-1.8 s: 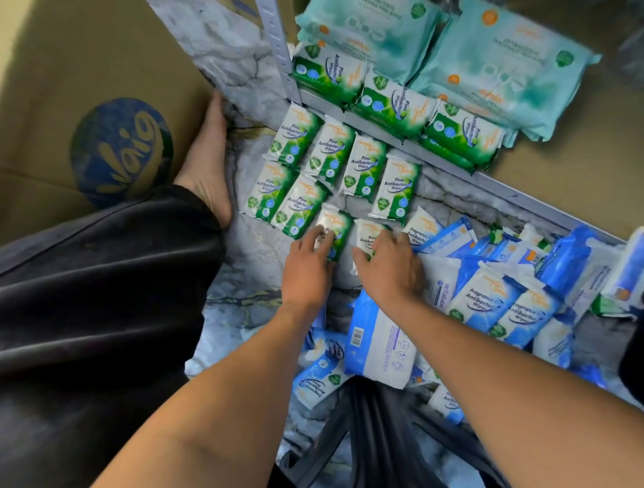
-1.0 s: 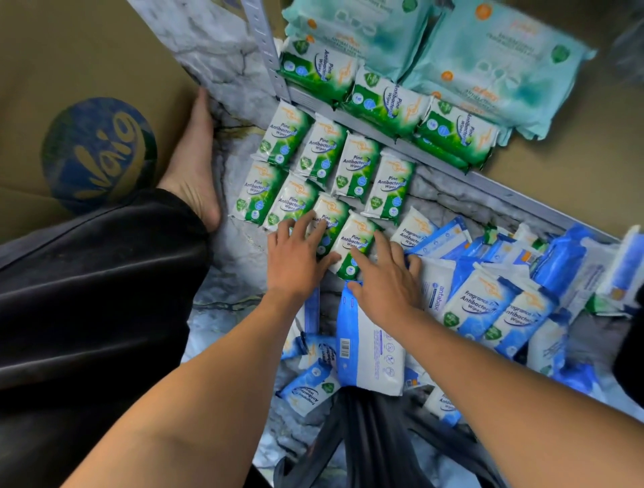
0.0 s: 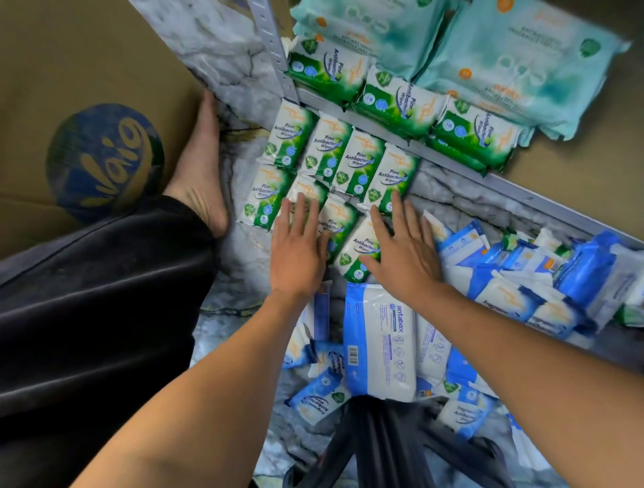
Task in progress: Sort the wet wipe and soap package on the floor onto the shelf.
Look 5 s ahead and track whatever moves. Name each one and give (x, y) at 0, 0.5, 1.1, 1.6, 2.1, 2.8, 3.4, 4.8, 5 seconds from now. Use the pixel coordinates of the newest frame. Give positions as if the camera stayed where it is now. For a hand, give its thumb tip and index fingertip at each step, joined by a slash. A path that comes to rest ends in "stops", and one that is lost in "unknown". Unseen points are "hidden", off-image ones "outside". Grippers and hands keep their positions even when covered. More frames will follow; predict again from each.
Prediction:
small green wipe pack: (360, 250) (365, 241) stops
small green wipe pack: hidden hidden hidden hidden hidden (589, 285) (588, 285) (498, 333) (496, 328)
small green wipe pack: hidden hidden hidden hidden hidden outside outside (529, 332) (558, 323)
small blue wipe pack: outside outside outside outside outside (613, 371) (628, 400) stops
large blue and white wipe pack: (602, 280) (602, 280) (602, 280) (602, 280) (612, 287) (576, 340) (576, 363) stops
left hand: (325, 231)/(312, 203) (325, 232)/(317, 203) (362, 225)/(356, 193) (507, 310)/(504, 262) (613, 282)/(624, 230) (563, 330)/(570, 306) (581, 314)/(569, 278) (495, 353)/(488, 314) (497, 321)/(477, 315)
right hand: (362, 254)/(377, 204) (378, 235)/(373, 191) (403, 250)/(392, 214) (581, 359)/(582, 322) outside (577, 387)/(622, 354) outside (523, 359)/(550, 339) (559, 347)/(569, 334)

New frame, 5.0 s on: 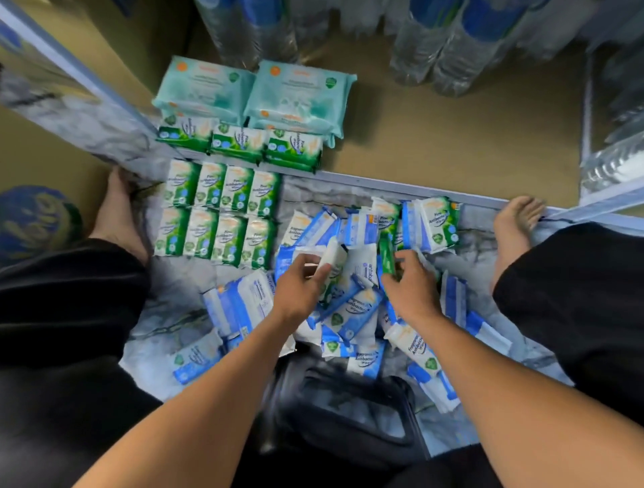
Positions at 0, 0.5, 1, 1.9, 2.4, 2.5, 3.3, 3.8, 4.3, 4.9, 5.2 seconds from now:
small green wipe pack: (331, 269) (312, 273) (289, 246) (180, 179) (183, 175) (179, 174) (176, 181) stops
small green wipe pack: (386, 258) (414, 269) (386, 225) (210, 184) stops
small green wipe pack: (385, 217) (385, 217) (385, 217) (385, 217) (385, 217) (385, 217) (385, 217) (387, 221) (391, 214) (387, 186) (297, 188)
small green wipe pack: (438, 222) (438, 222) (438, 222) (438, 222) (438, 222) (438, 222) (437, 220) (430, 224) (426, 223) (405, 214) (344, 204)
left hand: (327, 262)/(321, 265) (320, 277)/(304, 268) (294, 259)/(277, 242) (173, 192)/(168, 176) (179, 192)/(172, 168) (184, 193)/(176, 165) (354, 229)/(367, 214) (369, 222)/(372, 224) (407, 229)/(382, 203) (405, 198)/(384, 170) (316, 191)/(289, 174)
right hand: (386, 273)/(392, 262) (413, 286)/(414, 276) (373, 245)/(393, 233) (219, 212)/(207, 190) (221, 215)/(212, 183) (231, 218)/(224, 188) (419, 256)/(424, 231) (437, 238)/(447, 225) (434, 243)/(449, 229) (409, 227)/(423, 215) (341, 221)/(356, 211)

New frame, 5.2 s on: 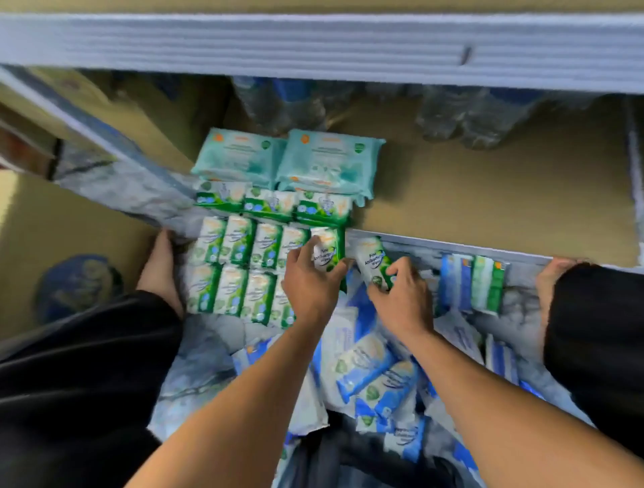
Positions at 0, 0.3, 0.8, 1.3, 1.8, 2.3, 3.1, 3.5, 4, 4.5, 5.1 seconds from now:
small green wipe pack: (328, 252) (266, 269) (269, 249) (264, 246) stops
small green wipe pack: (374, 263) (308, 259) (300, 250) (292, 253) stops
large blue and white wipe pack: (456, 342) (456, 342) (456, 342) (456, 342) (456, 342) (456, 342) (452, 349) (445, 345) stops
left hand: (348, 257)/(320, 239) (279, 274)/(263, 261) (258, 283)/(266, 271) (261, 275)/(266, 255) (272, 275)/(270, 246) (330, 354)/(324, 319) (404, 395)/(382, 363) (438, 396)/(409, 367) (418, 302)/(413, 298) (409, 280)/(385, 271) (421, 271)/(389, 266)
right hand: (374, 286)/(390, 276) (308, 275)/(324, 267) (296, 281)/(294, 259) (296, 297)/(283, 275) (304, 287)/(292, 256) (401, 363)/(403, 319) (455, 391)/(463, 359) (463, 375)/(466, 343) (486, 317)/(486, 285) (490, 315)/(497, 304) (487, 307)/(508, 286)

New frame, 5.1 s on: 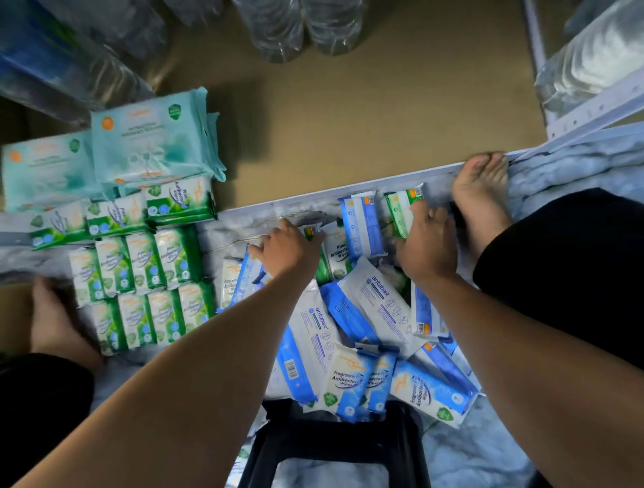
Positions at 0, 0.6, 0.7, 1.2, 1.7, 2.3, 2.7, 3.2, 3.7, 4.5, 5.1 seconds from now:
small green wipe pack: (314, 247) (298, 247) (280, 275) (295, 339) (300, 339) (270, 335) (281, 334) (272, 324) (126, 323) (119, 312) (110, 307)
small green wipe pack: (406, 211) (378, 236) (357, 257) (351, 328) (348, 316) (361, 300) (361, 295) (323, 272) (171, 322) (143, 316) (132, 318)
left hand: (321, 229)/(288, 234) (300, 231)/(279, 209) (284, 261)/(263, 240) (304, 355)/(288, 340) (308, 368)/(283, 334) (242, 347)/(246, 351) (283, 360)/(248, 338) (273, 353)/(250, 323) (119, 348)/(101, 342) (99, 337)/(88, 323) (99, 332)/(86, 319)
right hand: (401, 242)/(416, 212) (375, 270)/(390, 236) (352, 296)/(366, 259) (363, 362)/(360, 324) (346, 341)/(351, 315) (367, 314)/(365, 298) (355, 335)/(367, 304) (317, 312)/(328, 282) (154, 358)/(157, 325) (160, 352)/(123, 330) (138, 354)/(115, 323)

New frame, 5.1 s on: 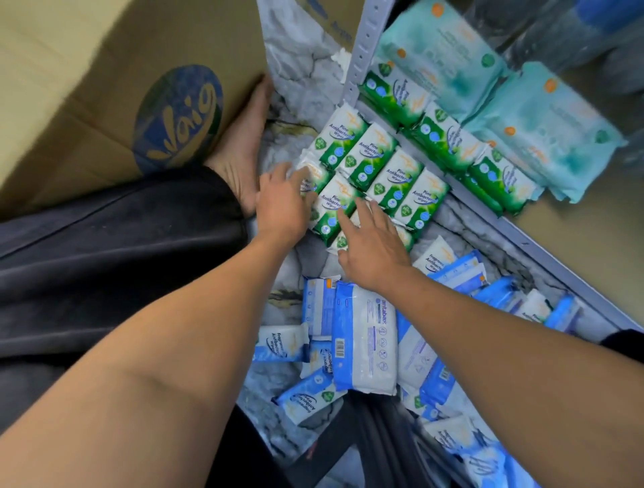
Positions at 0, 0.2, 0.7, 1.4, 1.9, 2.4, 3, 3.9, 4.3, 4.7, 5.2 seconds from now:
small green wipe pack: (310, 175) (298, 184) stops
small green wipe pack: (532, 308) (532, 308) (532, 308) (532, 308) (532, 308) (532, 308) (536, 325) (528, 317) (529, 318) (535, 317) (567, 303)
small green wipe pack: hidden hidden hidden hidden hidden hidden hidden (547, 355) (559, 353) (563, 348) (582, 335)
small blue wipe pack: (562, 314) (562, 314) (562, 314) (562, 314) (562, 314) (567, 321) (591, 340) stops
large blue and white wipe pack: (561, 395) (561, 395) (561, 395) (561, 395) (561, 395) (561, 395) (554, 406) (535, 423) stops
large blue and white wipe pack: (443, 380) (443, 380) (443, 380) (464, 362) (451, 385) (447, 393) stops
large blue and white wipe pack: (415, 354) (415, 354) (415, 354) (435, 338) (421, 354) (414, 362) stops
left hand: (311, 193)/(305, 171) (348, 215)/(337, 189) (433, 316)/(425, 285) (450, 330)/(452, 283) (449, 357)/(455, 318) (480, 330)/(484, 305) (527, 330)/(534, 321) (540, 339)/(543, 308) (539, 343)/(547, 305) (541, 341)/(553, 303) (573, 334)/(585, 293)
right hand: (340, 247)/(343, 204) (385, 264)/(394, 222) (510, 399)/(531, 375) (485, 362)/(511, 321) (485, 396)/(489, 360) (541, 348)/(547, 326) (569, 391)/(553, 390) (566, 350)/(576, 358) (560, 346)/(579, 358) (552, 345)/(580, 356) (572, 338)/(596, 338)

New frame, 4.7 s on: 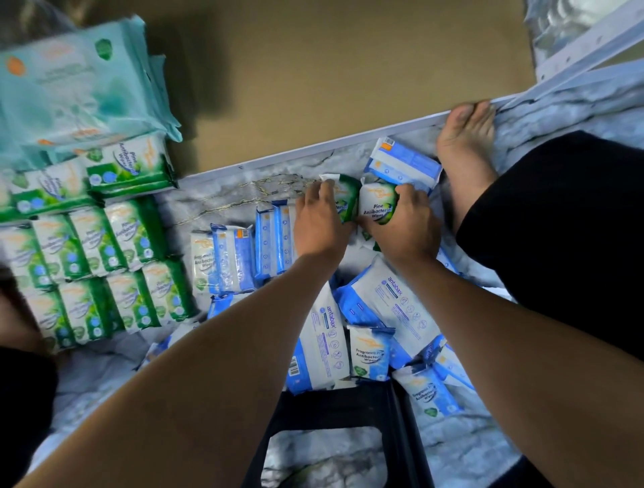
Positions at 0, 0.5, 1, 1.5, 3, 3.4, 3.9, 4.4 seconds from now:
small green wipe pack: (340, 199) (293, 197) (115, 317) (108, 302) (117, 295) (121, 304) stops
small green wipe pack: (377, 206) (341, 204) (176, 287) (144, 306) (150, 295) stops
large blue and white wipe pack: (317, 340) (317, 340) (317, 340) (317, 340) (317, 340) (317, 340) (312, 330) (317, 323)
large blue and white wipe pack: (260, 351) (260, 351) (260, 351) (260, 351) (260, 351) (260, 351) (249, 339) (258, 334)
left hand: (351, 222)/(328, 182) (306, 229)/(279, 184) (132, 342)/(107, 318) (106, 331)/(101, 305) (134, 328)/(114, 295) (149, 327)/(133, 294) (242, 367)/(229, 328) (263, 342)/(219, 311)
right hand: (361, 217)/(398, 196) (327, 220)/(355, 193) (163, 307)/(186, 272) (141, 314)/(154, 283) (156, 331)/(148, 281) (195, 317)/(190, 269) (324, 357)/(327, 302) (282, 348)/(298, 293)

